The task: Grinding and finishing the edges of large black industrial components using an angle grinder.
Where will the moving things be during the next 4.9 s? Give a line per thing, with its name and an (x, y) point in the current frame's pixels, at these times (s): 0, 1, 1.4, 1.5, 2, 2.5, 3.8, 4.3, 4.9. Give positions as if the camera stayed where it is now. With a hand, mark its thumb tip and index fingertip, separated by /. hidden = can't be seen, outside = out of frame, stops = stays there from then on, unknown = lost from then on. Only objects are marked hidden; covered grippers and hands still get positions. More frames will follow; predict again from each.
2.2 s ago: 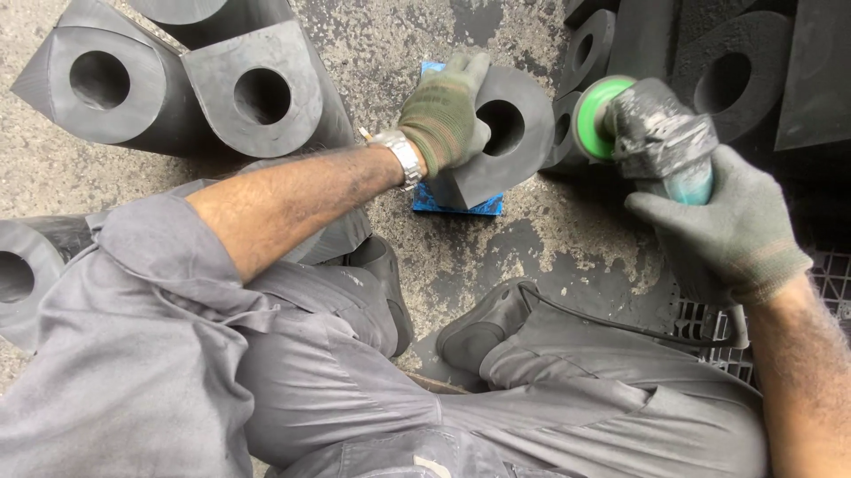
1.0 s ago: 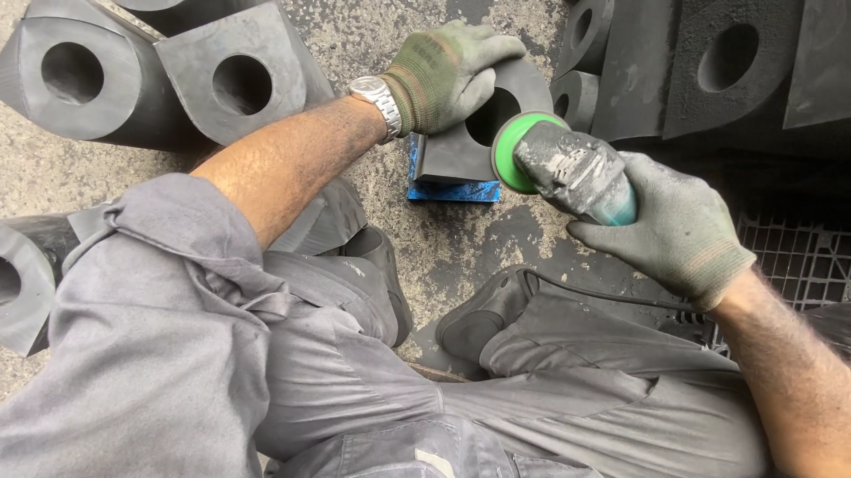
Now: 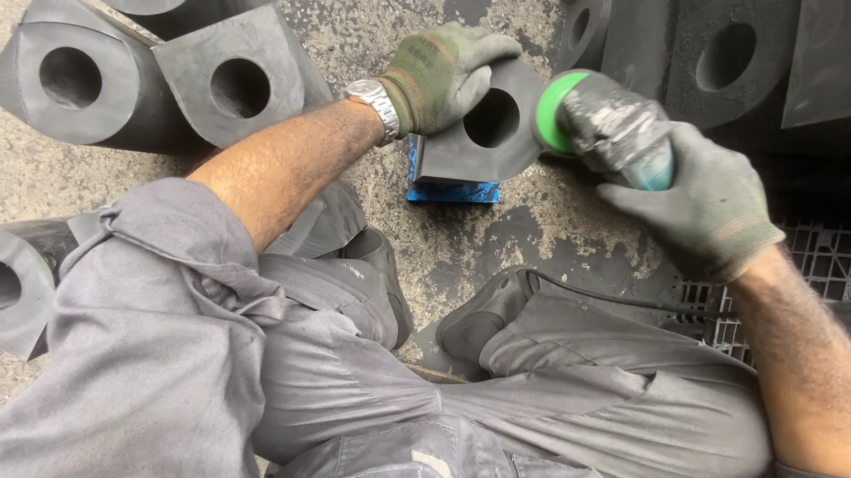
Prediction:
angle grinder with green disc: (632, 142) (626, 150) (674, 152) (688, 143) (634, 135) (603, 158) (575, 152) (571, 162) (627, 139)
black teardrop-shaped block with bore: (481, 125) (485, 111) (495, 110) (490, 108) (470, 105) (472, 109) (467, 107) stops
left hand: (480, 72)/(511, 42) (466, 27)/(451, 18) (493, 66)/(439, 25) (489, 99)/(429, 16) (463, 90)/outside (468, 91)/outside (469, 39)/(475, 4) stops
right hand: (603, 196)/(644, 145) (601, 205)/(636, 152) (644, 203)/(682, 157) (654, 193)/(694, 152) (605, 190)/(645, 136) (588, 211)/(620, 154) (560, 206)/(591, 147) (565, 209)/(591, 151) (606, 194)/(639, 144)

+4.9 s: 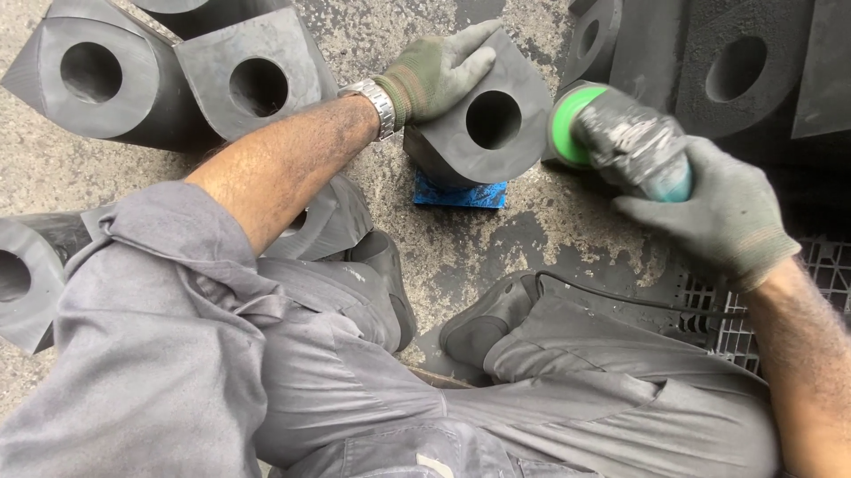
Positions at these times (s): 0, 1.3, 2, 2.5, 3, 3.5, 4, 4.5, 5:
angle grinder with green disc: (648, 153) (610, 170) (608, 162) (577, 197) (610, 195) (603, 204) (681, 157) (673, 151) (671, 156)
black teardrop-shaped block with bore: (483, 117) (493, 140) (492, 139) (491, 136) (490, 139) (491, 135) (490, 134) (502, 133) (500, 132)
left hand: (492, 55)/(499, 14) (496, 55)/(478, 68) (495, 53)/(479, 64) (493, 53)/(477, 63) (492, 49)/(479, 56) (492, 50)/(476, 62) (479, 130)/(424, 45) (485, 124)/(501, 29) (482, 123)/(497, 28)
right hand: (624, 207)/(659, 158) (596, 221)/(629, 164) (591, 217)/(623, 162) (569, 246)/(587, 183) (595, 244)/(620, 179) (595, 251)/(618, 178) (647, 204)/(691, 151) (637, 200)/(686, 150) (637, 206)/(679, 161)

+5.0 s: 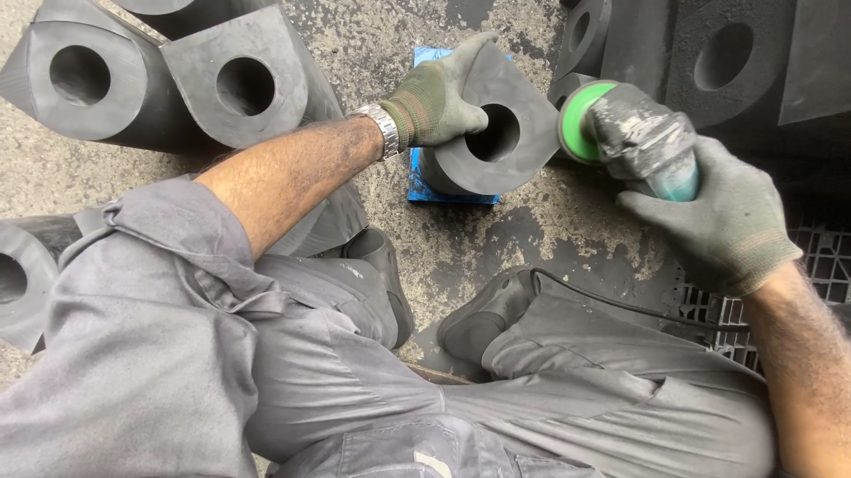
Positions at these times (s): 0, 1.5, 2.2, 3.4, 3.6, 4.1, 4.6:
angle grinder with green disc: (658, 153) (592, 185) (655, 150) (601, 161) (582, 170) (612, 210) (619, 209)
black teardrop-shaped block with bore: (489, 130) (490, 133) (488, 133) (475, 139) stops
left hand: (470, 121)/(485, 25) (492, 75)/(494, 36) (493, 74)/(490, 33) (495, 69)/(495, 71) stops
right hand: (624, 203)/(667, 158) (576, 233)/(605, 167) (624, 204)/(657, 150) (580, 214)/(612, 158) (566, 221)/(596, 160) (594, 254)/(615, 193) (598, 252)/(611, 196)

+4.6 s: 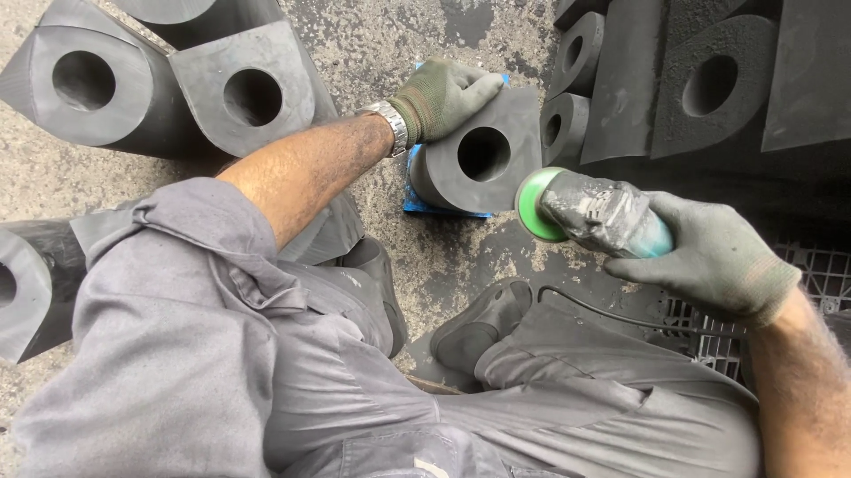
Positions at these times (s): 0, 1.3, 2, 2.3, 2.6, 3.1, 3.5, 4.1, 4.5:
angle grinder with green disc: (625, 222) outside (800, 257) (721, 247) (615, 239) (448, 241) (441, 229) (517, 224) (512, 223)
black teardrop-shaped block with bore: (479, 151) (497, 164) (507, 190) (494, 203) (481, 209) (495, 208) (498, 207) (494, 208) (490, 204)
left hand: (499, 80)/(496, 87) (505, 216)/(482, 186) (497, 151)/(452, 157) (432, 192)/(424, 200) (448, 231)/(414, 206) (433, 239)/(418, 223) (426, 241)/(424, 234) (449, 242)/(419, 219) (446, 239)/(415, 214)
right hand: (606, 264)/(616, 209) (769, 305)/(840, 242) (738, 291)/(797, 244) (684, 291)/(722, 250) (586, 268)/(616, 237) (442, 276)/(466, 214) (432, 261)/(458, 205) (504, 252)/(537, 212) (494, 254)/(522, 214)

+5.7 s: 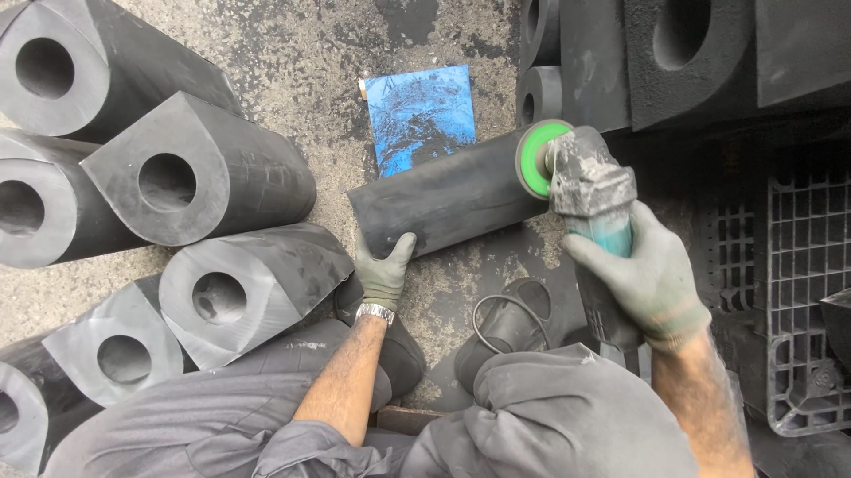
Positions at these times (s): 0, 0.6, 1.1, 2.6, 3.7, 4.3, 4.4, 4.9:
angle grinder with green disc: (598, 223) (695, 352) (684, 364) (681, 325) (704, 197) (585, 137) (586, 137) (601, 144)
black teardrop-shaped block with bore: (452, 194) (456, 177) (414, 157) (514, 130) (468, 104) (455, 85) stops
left hand: (413, 237)/(378, 217) (558, 218)/(561, 198) (499, 196)/(498, 186) (455, 178)/(474, 150) (451, 124)/(472, 86) (626, 220)/(622, 198) (625, 225)/(621, 204) (635, 232)/(621, 207)
right hand: (571, 244)/(597, 216) (696, 351)/(679, 335) (692, 368)/(674, 352) (673, 345)/(665, 332) (678, 230)/(701, 191) (549, 193)/(575, 132) (548, 195)/(575, 131) (557, 197)/(588, 129)

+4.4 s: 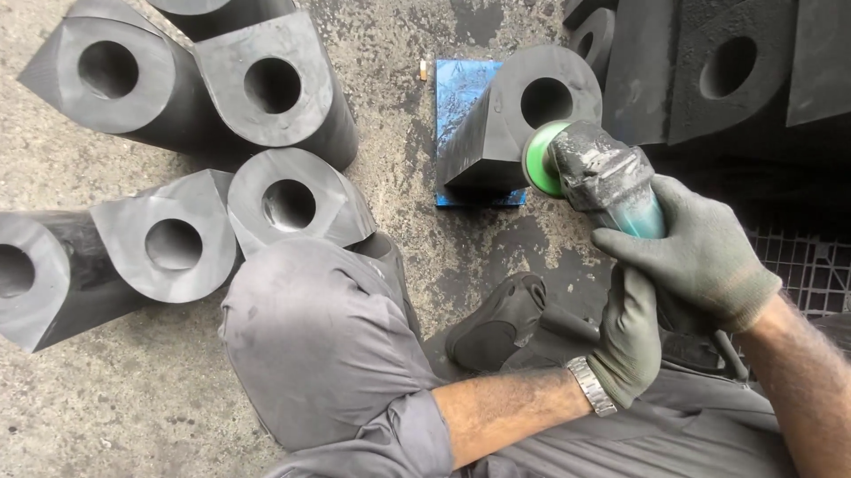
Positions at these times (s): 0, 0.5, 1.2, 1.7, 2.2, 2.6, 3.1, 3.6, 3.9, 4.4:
angle grinder with green disc: (626, 200) (639, 209) (648, 214) (641, 218) (685, 225) (676, 211) (675, 222) (621, 220) (580, 172) (582, 170)
left hand: (636, 286)/(635, 267) (647, 294)/(637, 269) (655, 306)/(648, 281) (652, 304)/(643, 278) (684, 313)/(681, 298) (675, 303)/(675, 292) (681, 309)/(670, 294) (646, 295)/(636, 274) (613, 265)/(603, 243) (615, 251)/(616, 228)
right hand: (600, 241)/(628, 192) (607, 245)/(639, 193) (607, 249)/(645, 194) (607, 253)/(648, 201) (650, 258)/(686, 217) (644, 246)/(675, 208) (649, 253)/(680, 211) (599, 251)/(624, 196) (550, 218)/(580, 161) (551, 204)/(582, 147)

